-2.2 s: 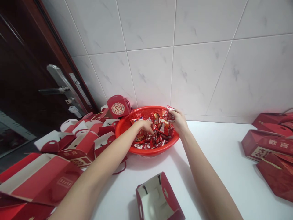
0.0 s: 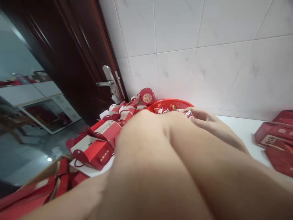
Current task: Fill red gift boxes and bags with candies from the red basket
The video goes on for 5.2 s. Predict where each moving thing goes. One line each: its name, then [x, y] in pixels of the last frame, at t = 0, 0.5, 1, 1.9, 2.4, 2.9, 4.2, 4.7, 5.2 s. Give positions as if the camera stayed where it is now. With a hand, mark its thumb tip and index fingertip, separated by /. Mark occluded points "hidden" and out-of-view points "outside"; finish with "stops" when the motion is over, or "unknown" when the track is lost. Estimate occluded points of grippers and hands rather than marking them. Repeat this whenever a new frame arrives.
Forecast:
small red gift box with cord handle: [177, 158] [177, 158] [177, 158] [178, 159] [178, 159] [179, 162] [180, 155] [179, 156] [182, 155]
handful of wrapped candies with dotted packet: hidden [182, 119] [184, 125] [172, 138] [178, 141] [176, 149] [176, 152] hidden hidden

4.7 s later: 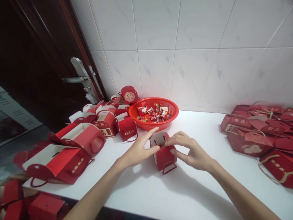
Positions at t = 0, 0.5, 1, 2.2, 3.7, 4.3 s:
small red gift box with cord handle: [163, 153] [167, 150] [169, 147] [169, 148] [174, 150] [193, 152]
left hand: [160, 146]/[158, 128] [163, 145]/[163, 137] [161, 142]/[166, 140] [169, 137]/[167, 132] [171, 129]/[170, 125] [198, 136]/[196, 123]
right hand: [172, 150]/[165, 148] [172, 145]/[169, 135] [174, 144]/[173, 130] [177, 139]/[174, 135] [188, 138]/[185, 132] [194, 133]/[191, 127]

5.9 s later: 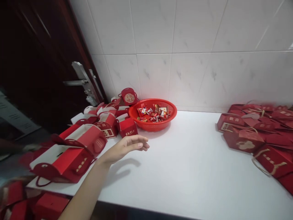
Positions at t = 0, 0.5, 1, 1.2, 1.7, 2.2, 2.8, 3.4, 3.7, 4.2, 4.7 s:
red gift box with white rounded flaps: [62, 164] [62, 164] [62, 164] [69, 170] [145, 150] [163, 151] [166, 152] [163, 151] [162, 149] stops
left hand: [144, 144]/[148, 142] [120, 133]/[120, 129] [49, 156]/[48, 157] [48, 159]/[46, 163] [139, 135]/[143, 139] [157, 142]/[156, 132] [156, 157]/[154, 134] [156, 159]/[154, 132] [155, 159]/[152, 131] [156, 154]/[154, 131] [156, 153]/[154, 132]

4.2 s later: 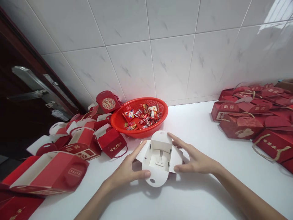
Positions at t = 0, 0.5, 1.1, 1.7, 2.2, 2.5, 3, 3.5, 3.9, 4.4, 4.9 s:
handful of red wrapped candies: hidden hidden hidden hidden hidden hidden hidden [141, 114] [142, 109] [146, 105] [151, 104]
left hand: [151, 173]/[145, 140] [150, 172]/[146, 140] [139, 137]/[141, 126] [136, 134]/[137, 125] [144, 130]/[143, 126] [143, 124]/[146, 115] [147, 109]/[145, 106] [146, 107]/[145, 102] [145, 105]/[144, 103] [137, 107]/[139, 108] [147, 131]/[147, 124]
right hand: [174, 168]/[168, 132] [175, 169]/[168, 135] [179, 137]/[173, 140] [172, 144]/[171, 152] [171, 146]/[170, 153] [171, 145]/[169, 153] [171, 145]/[169, 152] [173, 133]/[171, 135] [139, 114]/[145, 108] [146, 105]/[151, 104] [149, 102]/[154, 101]

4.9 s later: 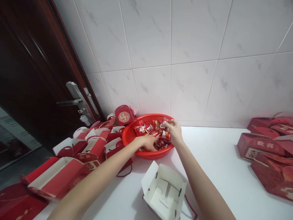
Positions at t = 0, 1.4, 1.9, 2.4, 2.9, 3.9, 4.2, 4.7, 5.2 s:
handful of red wrapped candies: [165, 125] [160, 122] [159, 122] [159, 121] [159, 121] [160, 121] [160, 122] stops
left hand: [156, 152]/[157, 144] [159, 120]/[157, 117] [157, 119]/[155, 115] [156, 117]/[154, 115] [159, 120]/[155, 117] [156, 115]/[156, 116] [154, 114]/[156, 116] [154, 114]/[157, 116] [152, 115]/[156, 118]

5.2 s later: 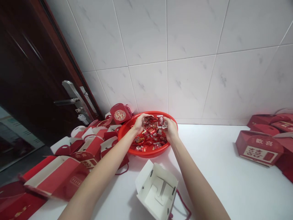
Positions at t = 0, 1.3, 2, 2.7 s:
left hand: [148, 113]/[152, 116] [155, 122]/[154, 117] [156, 122]/[155, 117] [151, 131]/[154, 128]

